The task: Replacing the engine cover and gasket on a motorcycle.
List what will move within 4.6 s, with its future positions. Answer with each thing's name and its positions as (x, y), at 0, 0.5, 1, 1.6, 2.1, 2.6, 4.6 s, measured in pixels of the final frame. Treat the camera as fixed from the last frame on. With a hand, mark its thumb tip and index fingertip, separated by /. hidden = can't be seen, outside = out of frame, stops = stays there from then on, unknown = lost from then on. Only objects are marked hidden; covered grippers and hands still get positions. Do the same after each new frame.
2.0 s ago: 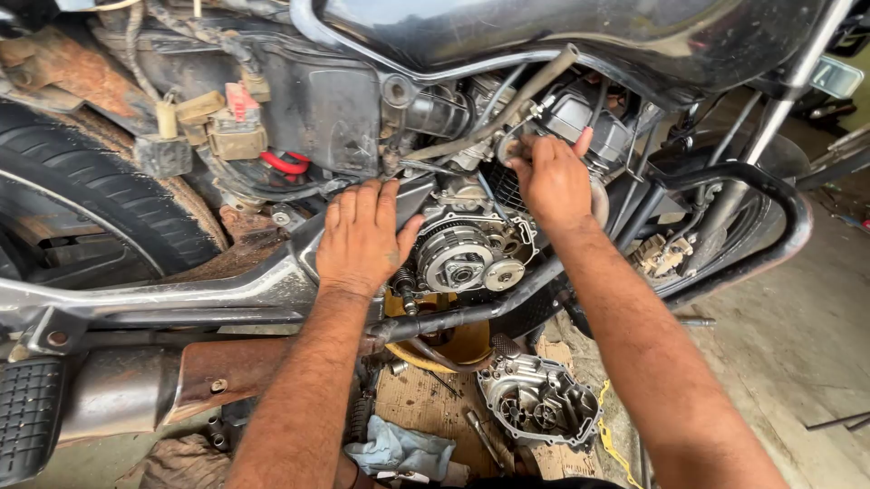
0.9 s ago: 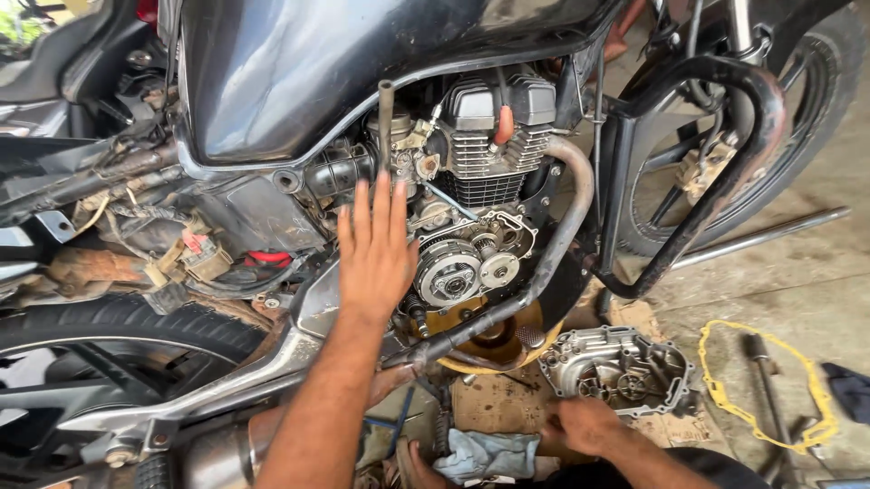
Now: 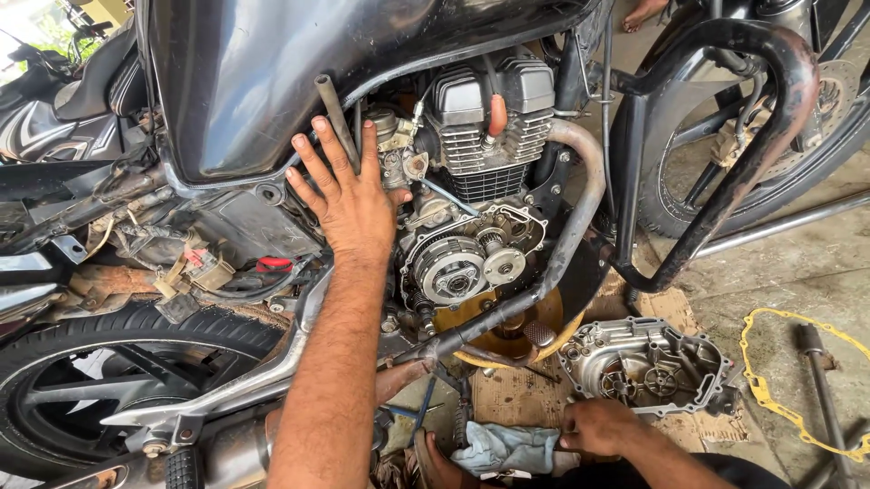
thin blue-grey hose: (450, 197) (450, 197) (450, 197) (450, 197) (445, 191) (439, 180) hidden
left hand: (410, 194)/(370, 121) (404, 194)/(369, 124) (414, 310)/(392, 273) (447, 404)/(442, 393) (459, 392)/(454, 380) (460, 394)/(455, 379) (484, 420)/(474, 402)
right hand: (561, 448)/(575, 432) (558, 443)/(574, 434) (546, 440)/(560, 432) (515, 344)/(521, 342) (453, 212)/(463, 201) (418, 201)/(432, 189) (802, 463)/(805, 443)

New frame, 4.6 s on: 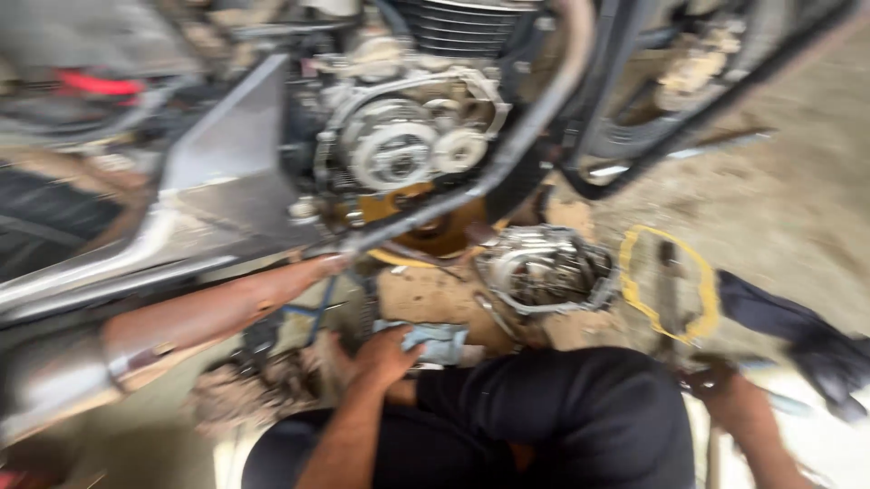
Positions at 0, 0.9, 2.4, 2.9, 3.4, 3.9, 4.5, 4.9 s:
red-handled pliers: hidden hidden (658, 345) (456, 249) (373, 141) (371, 138) (377, 131) (405, 149)
left hand: (423, 346)/(409, 325) (412, 330)/(400, 311) (530, 424)/(491, 308) (415, 280)/(409, 238) (414, 244)/(347, 193) (413, 252)/(358, 200) (412, 252)/(358, 200) (401, 247)/(360, 195)
right hand: (690, 383)/(691, 366) (558, 275)/(568, 272) (602, 404)/(604, 357) (483, 299)/(465, 231) (395, 153)/(353, 115) (378, 157)/(349, 118) (386, 145)/(357, 106) (430, 179)/(393, 141)

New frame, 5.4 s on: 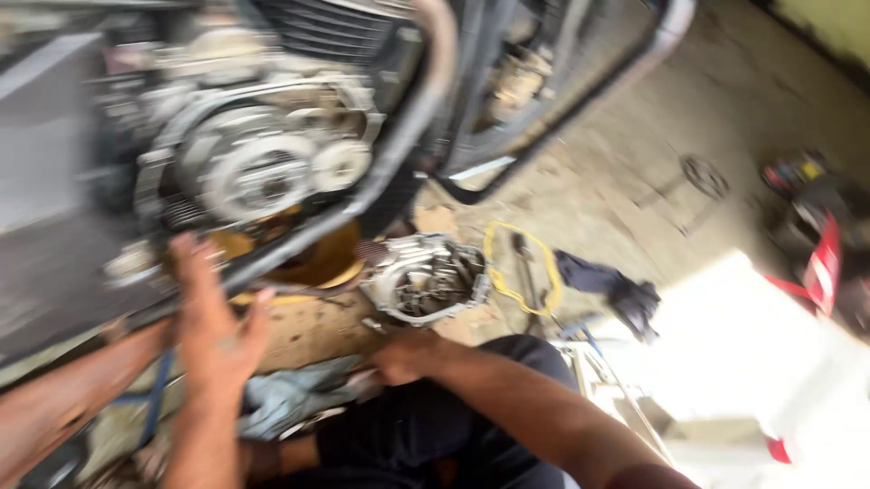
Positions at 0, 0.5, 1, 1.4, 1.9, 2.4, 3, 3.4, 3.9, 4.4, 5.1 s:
yellow gasket: (522, 269) (513, 265) (550, 210) (592, 266) outside (496, 444) (392, 370) (350, 334) (302, 193) (279, 158) (267, 165)
red-handled pliers: (347, 380) (363, 389) stops
left hand: (263, 293)/(199, 245) (255, 304)/(158, 263) (261, 322)/(150, 285) (390, 368)/(369, 334) outside/(315, 472) (308, 487)/(308, 445) (268, 487)/(262, 454) (187, 466)/(180, 439) (159, 259)/(131, 232) (154, 204)/(123, 184) (146, 189)/(115, 180)
right hand: (374, 378)/(362, 365) (521, 312)/(520, 302) (585, 205)/(585, 202) (632, 247)/(623, 238) (634, 444)/(647, 482) (515, 342)/(495, 349) (504, 298)/(498, 278) (474, 275)/(466, 255) (412, 167)/(406, 168) (387, 150)/(382, 150) (377, 147)/(373, 148)

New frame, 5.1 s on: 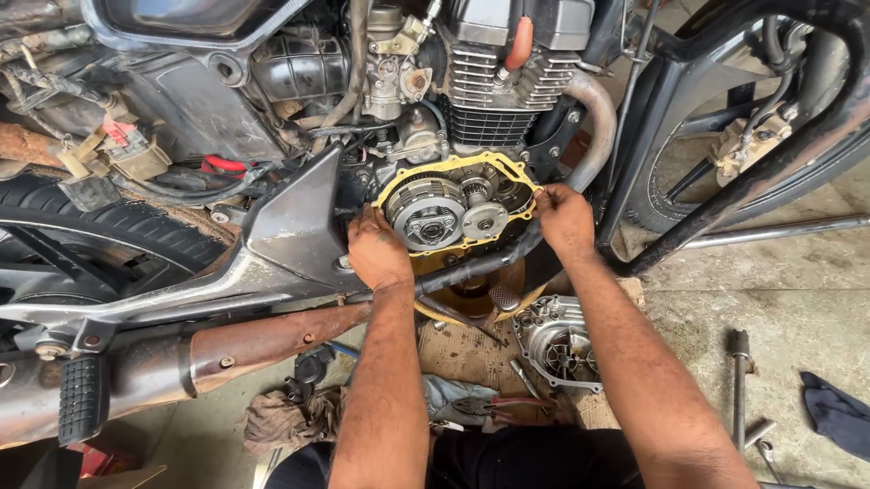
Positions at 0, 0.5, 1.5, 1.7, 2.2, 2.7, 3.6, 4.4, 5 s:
yellow gasket: (455, 202) (452, 201) (452, 199) (451, 199) (446, 199) (437, 203) stops
metal engine cover: (560, 344) (560, 344) (560, 344) (560, 344) (560, 344) (560, 344) (588, 328) (734, 361) (745, 364)
yellow plastic basin: (476, 288) (476, 288) (476, 288) (476, 288) (476, 288) (476, 288) (476, 288) (456, 275) (479, 314)
left hand: (378, 211)/(368, 205) (382, 219)/(368, 203) (387, 237)/(363, 191) (391, 239)/(368, 189) (389, 246)/(361, 196) (405, 390)/(397, 357) (446, 406)/(449, 382) (452, 304)/(456, 306) (477, 373)/(476, 368)
right hand: (536, 193)/(537, 194) (538, 193)/(550, 186) (520, 214)/(528, 197) (517, 216)/(526, 181) (513, 212)/(529, 173) (663, 337)/(675, 333) (643, 356)/(653, 339) (808, 428)/(859, 427) (833, 452)/outside

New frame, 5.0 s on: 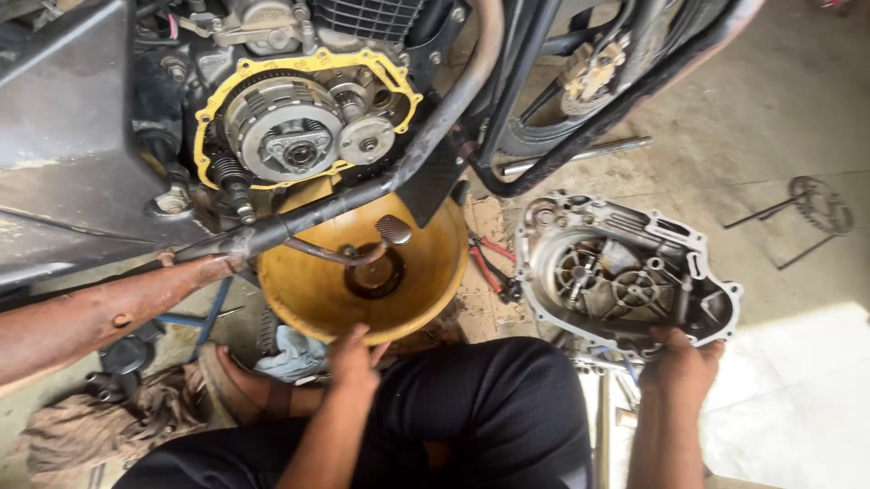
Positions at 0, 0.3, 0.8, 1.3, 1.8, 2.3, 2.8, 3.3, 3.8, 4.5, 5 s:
metal engine cover: (625, 274) (579, 289) (414, 344) (301, 355) (360, 303) (372, 246) (342, 240) (326, 248) (319, 248) (437, 235) (493, 250)
yellow plastic basin: (362, 264) (361, 297) (383, 313) stops
left hand: (363, 328)/(361, 323) (330, 367)/(334, 368) (340, 343)/(304, 310) (335, 347)/(284, 304) (308, 301)/(295, 257) (320, 273)/(308, 234) (316, 266)/(302, 233) (315, 269)/(304, 236) (314, 270)/(302, 239) (314, 259)/(305, 220) (300, 269)/(297, 229)
right hand: (663, 332)/(702, 315) (631, 332)/(674, 309) (545, 309)/(589, 270) (489, 299)/(519, 269) (512, 276)/(543, 235) (555, 234)/(574, 209) (581, 221)/(571, 209) (603, 215)/(583, 212) (592, 214)/(582, 220) (536, 223)/(576, 199) (606, 221)/(586, 186)

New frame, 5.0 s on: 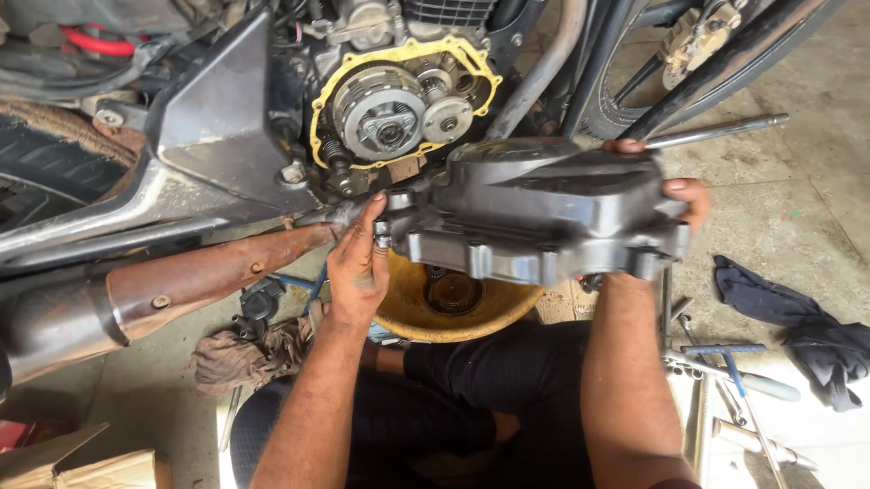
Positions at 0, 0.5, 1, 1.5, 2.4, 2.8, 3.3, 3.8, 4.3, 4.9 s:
metal engine cover: (533, 211) (509, 201) (518, 206) (512, 215) (513, 211) (490, 207) (478, 243) (501, 300) (453, 222) (429, 171)
left hand: (379, 235)/(378, 199) (372, 234)/(370, 200) (370, 225)/(367, 195) (372, 239)/(369, 207) (378, 240)/(375, 204) (362, 213)/(354, 190) (358, 247)/(373, 254) (391, 282)/(402, 283) (343, 259)/(374, 253) (345, 224)/(371, 226)
right hand: (666, 197)/(649, 163) (619, 207)/(635, 182) (628, 213)/(647, 185) (617, 212)/(635, 186) (599, 212)/(633, 185) (590, 210)/(595, 160) (595, 264)/(595, 165) (574, 348)/(619, 197) (522, 249)/(563, 164) (510, 155)/(526, 131)

